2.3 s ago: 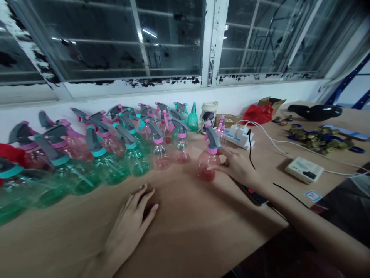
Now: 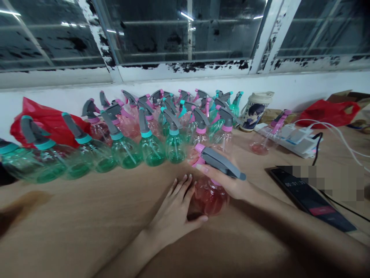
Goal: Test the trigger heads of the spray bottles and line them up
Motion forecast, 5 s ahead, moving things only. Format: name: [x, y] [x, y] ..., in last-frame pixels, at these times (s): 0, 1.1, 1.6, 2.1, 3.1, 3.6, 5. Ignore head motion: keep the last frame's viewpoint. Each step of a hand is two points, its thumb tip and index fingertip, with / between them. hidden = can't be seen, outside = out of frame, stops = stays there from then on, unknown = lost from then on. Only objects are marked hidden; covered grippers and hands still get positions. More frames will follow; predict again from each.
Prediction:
right hand: [198, 169]/[199, 167] [200, 166]/[201, 170] [199, 169]/[194, 163] [198, 168]/[202, 171] [200, 168]/[195, 163] [198, 166]/[206, 171] [199, 164]/[202, 171]

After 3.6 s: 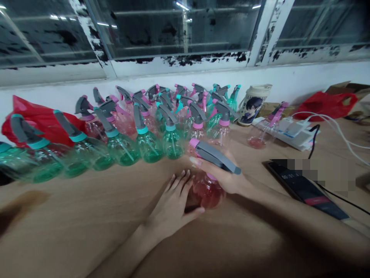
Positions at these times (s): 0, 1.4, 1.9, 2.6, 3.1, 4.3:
pink spray bottle with grey trigger head: [209, 180] [209, 179] [209, 180] [231, 181] [249, 137] [244, 130]
left hand: [204, 210]/[196, 181] [203, 210]/[195, 180] [202, 209]/[194, 179] [199, 204]/[194, 176] [195, 204]/[194, 174] [191, 202]/[191, 173]
right hand: [193, 161]/[201, 166] [194, 159]/[198, 166] [190, 171]/[189, 154] [232, 186]/[235, 170] [250, 134]/[253, 128] [270, 123]/[277, 117]

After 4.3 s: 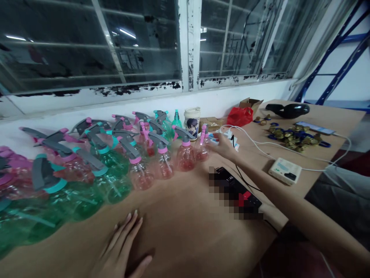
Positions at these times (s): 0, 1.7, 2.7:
pink spray bottle with grey trigger head: [202, 146] outside [158, 240]
left hand: [146, 257]/[140, 220] outside/[158, 255] [146, 267]/[143, 226]
right hand: [205, 144]/[210, 137] outside [144, 234]/[144, 230]

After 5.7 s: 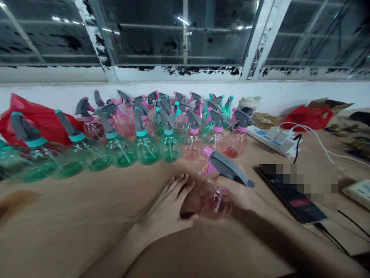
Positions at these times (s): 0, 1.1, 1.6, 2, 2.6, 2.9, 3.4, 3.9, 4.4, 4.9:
pink spray bottle with grey trigger head: [217, 191] [216, 191] [214, 190] [214, 190] [214, 190] [213, 191] [212, 188] [208, 184] [243, 166] [247, 141]
left hand: [194, 217]/[195, 184] [194, 217]/[195, 184] [194, 216]/[196, 182] [193, 216]/[195, 183] [194, 216]/[196, 183] [194, 216]/[194, 181] [193, 213]/[195, 180] [193, 212]/[195, 177] [190, 208]/[193, 177] [186, 205]/[190, 175]
right hand: [210, 179]/[219, 182] [211, 179]/[223, 182] [209, 180]/[224, 183] [209, 180]/[224, 185] [211, 181]/[220, 182] [210, 181]/[213, 182] [199, 182]/[208, 159] [202, 197]/[208, 170] [267, 161]/[263, 157] [265, 130]/[263, 131]

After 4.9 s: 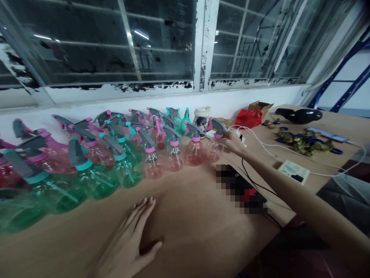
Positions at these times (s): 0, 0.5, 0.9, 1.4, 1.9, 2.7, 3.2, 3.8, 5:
pink spray bottle with grey trigger head: [215, 144] [213, 145] [198, 151] stops
green spray bottle with grey trigger head: outside outside outside outside outside outside outside outside [160, 200]
black smartphone: [242, 188] [242, 188] [242, 188] [246, 183] [246, 181] hidden hidden hidden [231, 187]
left hand: [153, 237]/[152, 202] [154, 238]/[154, 202] [155, 238]/[154, 203] [154, 235]/[154, 201] [155, 240]/[155, 203] outside outside outside [158, 231]/[154, 203]
right hand: [216, 139]/[216, 139] [220, 147]/[222, 137] [253, 218]/[266, 192] [252, 201]/[264, 188] [253, 199]/[261, 182] outside outside outside [153, 187]/[148, 187]

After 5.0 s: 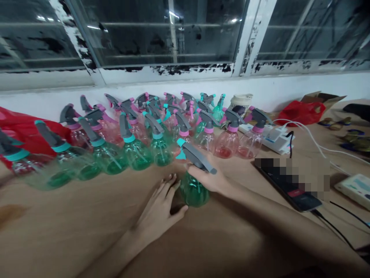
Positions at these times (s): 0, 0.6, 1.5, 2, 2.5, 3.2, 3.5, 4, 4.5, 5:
right hand: [189, 167]/[185, 165] [179, 163]/[187, 170] [179, 167]/[179, 167] [178, 167]/[181, 170] [179, 169]/[174, 160] [179, 168]/[178, 170] [179, 168]/[182, 168] [177, 168]/[178, 166] [173, 174]/[176, 164] [175, 172]/[179, 165]

